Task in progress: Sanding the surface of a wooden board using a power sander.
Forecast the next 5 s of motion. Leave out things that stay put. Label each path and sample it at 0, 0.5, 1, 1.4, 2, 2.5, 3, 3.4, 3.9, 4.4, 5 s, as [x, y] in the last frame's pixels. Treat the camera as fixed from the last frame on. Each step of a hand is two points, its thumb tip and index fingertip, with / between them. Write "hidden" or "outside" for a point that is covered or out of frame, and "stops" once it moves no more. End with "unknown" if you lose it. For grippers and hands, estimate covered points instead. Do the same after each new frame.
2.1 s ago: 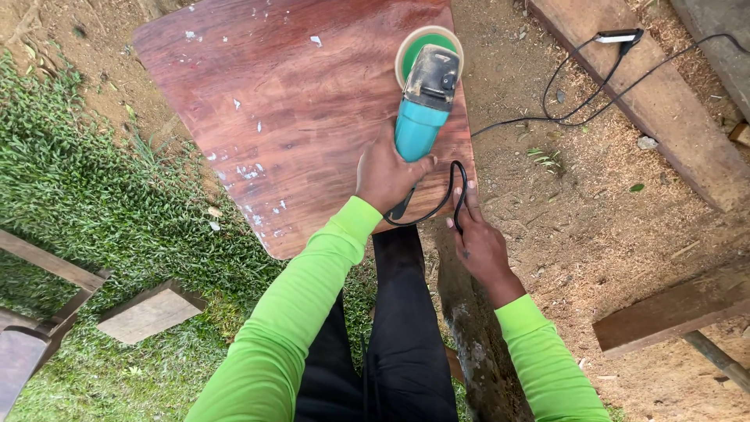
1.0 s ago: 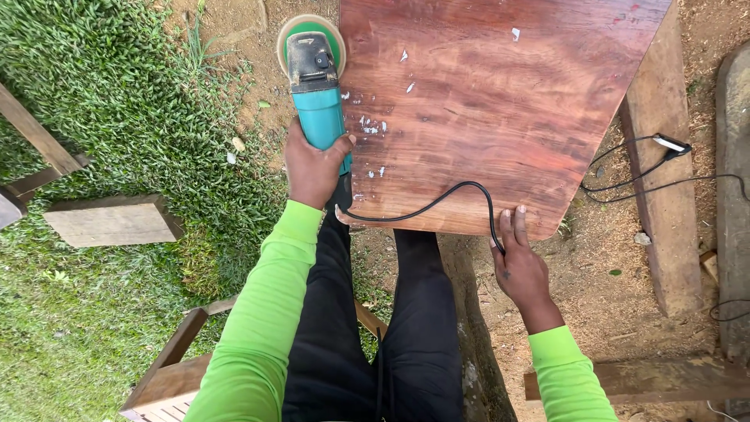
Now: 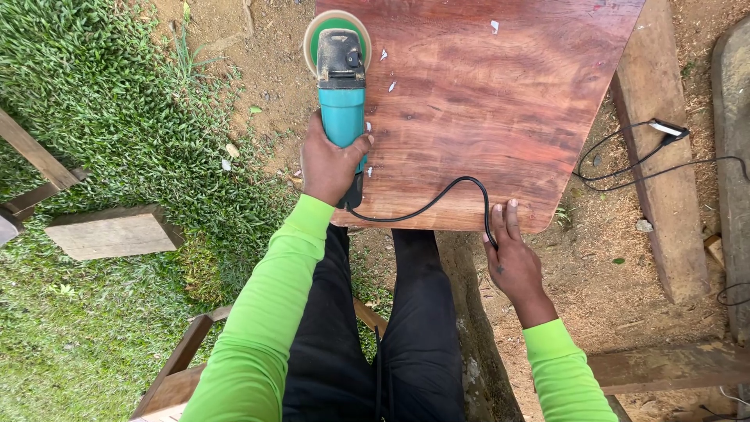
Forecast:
teal corded power sander: [341, 100] [308, 101] [346, 81] [398, 77] [333, 71] [392, 69] [452, 70] [402, 61] [476, 71] [497, 88] [467, 70]
left hand: [370, 137]/[338, 116] [343, 135]/[315, 117] [374, 120]/[344, 98] [420, 120]/[391, 94] [369, 112]/[338, 93] [417, 113]/[389, 92] [468, 120]/[437, 93] [430, 108]/[404, 87] [487, 120]/[459, 92] [505, 138]/[479, 107] [484, 118]/[457, 92]

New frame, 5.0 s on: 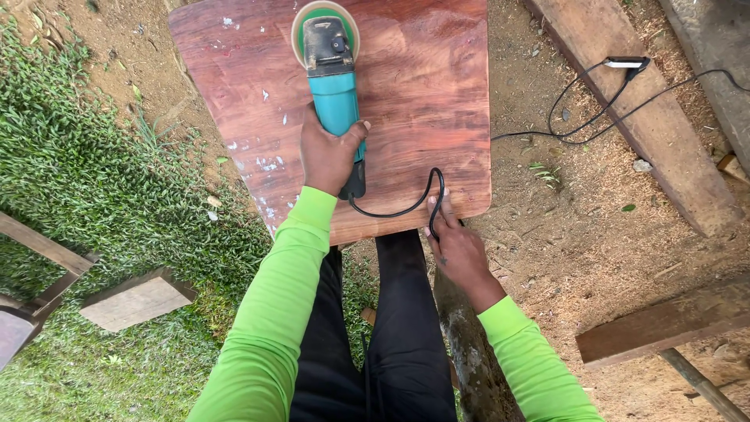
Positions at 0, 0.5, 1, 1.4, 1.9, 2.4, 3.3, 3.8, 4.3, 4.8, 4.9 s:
teal corded power sander: [332, 86] [406, 77] [433, 82] [366, 72] [438, 75] [457, 140] [200, 158] [198, 158] [200, 157] [215, 157] [222, 156]
left hand: [363, 123]/[334, 107] [428, 121]/[396, 97] [449, 131]/[421, 107] [397, 115]/[368, 96] [453, 122]/[427, 93] [453, 186]/[435, 147] [242, 180]/[216, 173] [238, 179]/[215, 173] [240, 181]/[215, 173] [252, 182]/[225, 173] [258, 182]/[231, 171]
right hand: [427, 229]/[431, 198] [430, 238]/[435, 199] [445, 239]/[456, 200] [450, 240]/[457, 200] [450, 242]/[458, 206] [448, 241]/[455, 201] [429, 252]/[419, 211] stops

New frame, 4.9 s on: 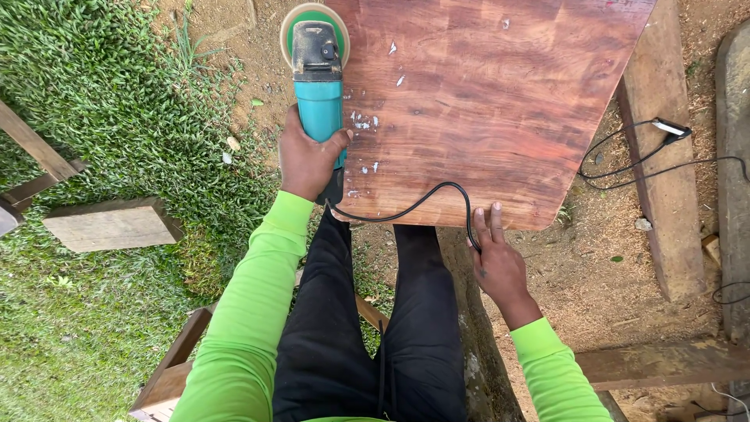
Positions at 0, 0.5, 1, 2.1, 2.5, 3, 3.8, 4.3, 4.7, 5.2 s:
teal corded power sander: [318, 91] [347, 110] [349, 115] [394, 125] [445, 127] [421, 124] [503, 145] [495, 139] [512, 149] [558, 198]
left hand: [347, 131]/[318, 111] [369, 152]/[339, 123] [370, 154]/[340, 124] [414, 162]/[387, 136] [457, 167]/[432, 138] [442, 164]/[418, 134] [507, 186]/[487, 154] [506, 184]/[484, 154] [516, 190]/[497, 156] [541, 233]/[528, 201]
right hand: [471, 246]/[480, 208] [474, 248]/[479, 208] [471, 245]/[480, 208] [476, 250]/[483, 210] [492, 261]/[500, 224] [496, 261]/[500, 223] [495, 264]/[505, 226] [490, 266]/[505, 229] [470, 280]/[481, 251] [467, 320]/[475, 294]

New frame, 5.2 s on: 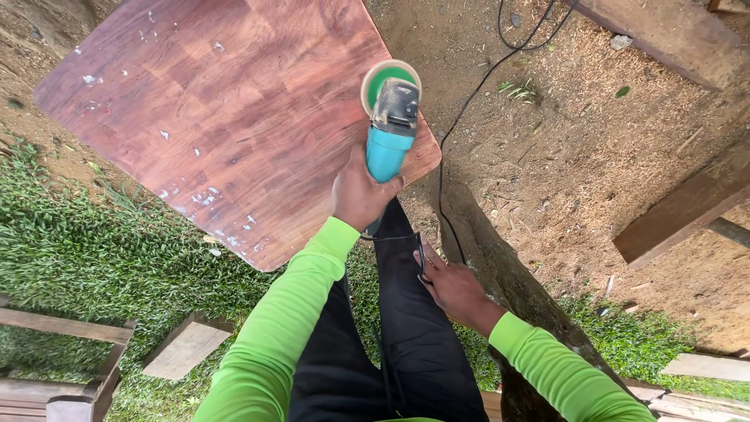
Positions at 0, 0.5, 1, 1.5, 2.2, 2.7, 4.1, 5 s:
teal corded power sander: [390, 137] [268, 200] [76, 213] [81, 187] [76, 178] [78, 177] [115, 138] [154, 99]
left hand: [398, 177]/[369, 158] [302, 229]/[268, 202] [124, 219]/[104, 219] [126, 193]/[107, 196] [120, 188]/[101, 191] [122, 189]/[100, 191] [163, 156]/[138, 154] [199, 120]/[168, 117]
right hand: [423, 283]/[417, 255] [418, 223]/[409, 190] [379, 187]/[355, 150] [380, 189]/[359, 155] [379, 187]/[360, 154] [379, 193]/[359, 157] [380, 193]/[357, 157] [384, 189]/[364, 153]

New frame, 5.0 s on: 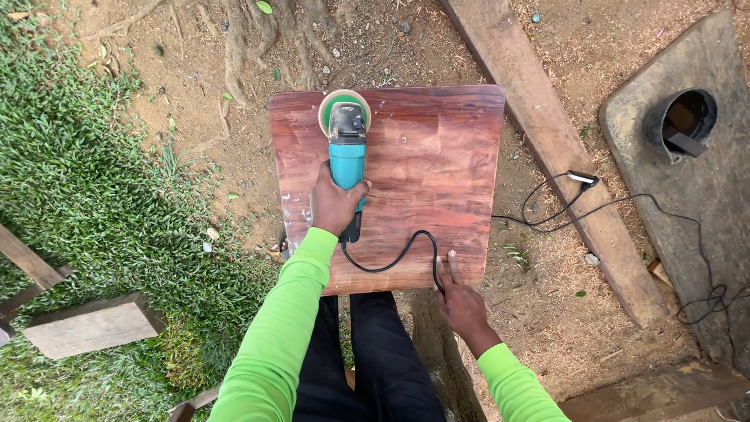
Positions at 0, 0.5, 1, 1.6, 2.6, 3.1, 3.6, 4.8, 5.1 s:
teal corded power sander: [347, 152] [408, 145] [406, 144] [424, 145] [451, 144] [485, 150] [461, 178] [441, 143] [472, 148]
left hand: [368, 182]/[342, 165] [424, 178]/[399, 156] [426, 179]/[399, 160] [440, 177]/[414, 160] [465, 178]/[442, 158] [488, 184]/[466, 160] [469, 215]/[450, 187] [456, 176]/[431, 157] [480, 182]/[457, 159]
right hand: [440, 291]/[439, 257] [442, 288]/[444, 256] [453, 291]/[452, 254] [459, 290]/[462, 257] stops

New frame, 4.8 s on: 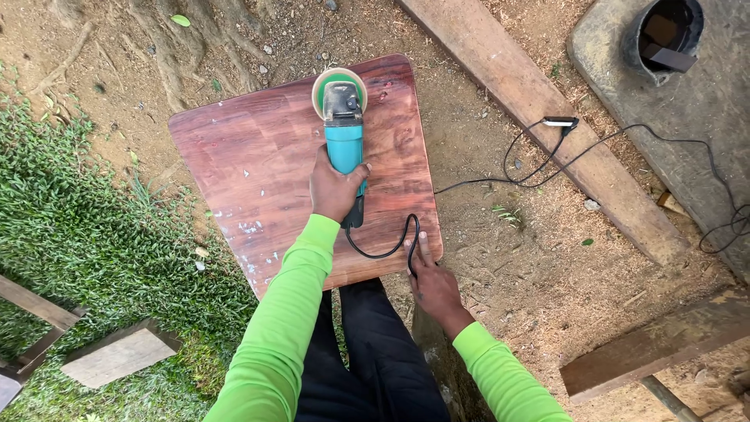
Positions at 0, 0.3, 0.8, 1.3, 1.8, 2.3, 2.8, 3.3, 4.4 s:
teal corded power sander: [343, 134] [379, 130] [404, 174] [251, 183] [183, 208] [160, 218] [171, 215] [208, 193] [312, 161]
left hand: [366, 165]/[340, 150] [394, 165]/[368, 145] [408, 213]/[385, 186] [285, 205]/[261, 196] [222, 220]/[201, 218] [195, 230]/[176, 229] [204, 229]/[184, 227] [237, 213]/[214, 206] [332, 193]/[308, 175]
right hand: [409, 272]/[409, 242] [411, 270]/[410, 240] [410, 274]/[412, 241] [411, 278]/[405, 242] [404, 280]/[395, 247] [395, 279]/[390, 249] [396, 279]/[392, 249] [396, 279]/[392, 249] [405, 282]/[403, 253]

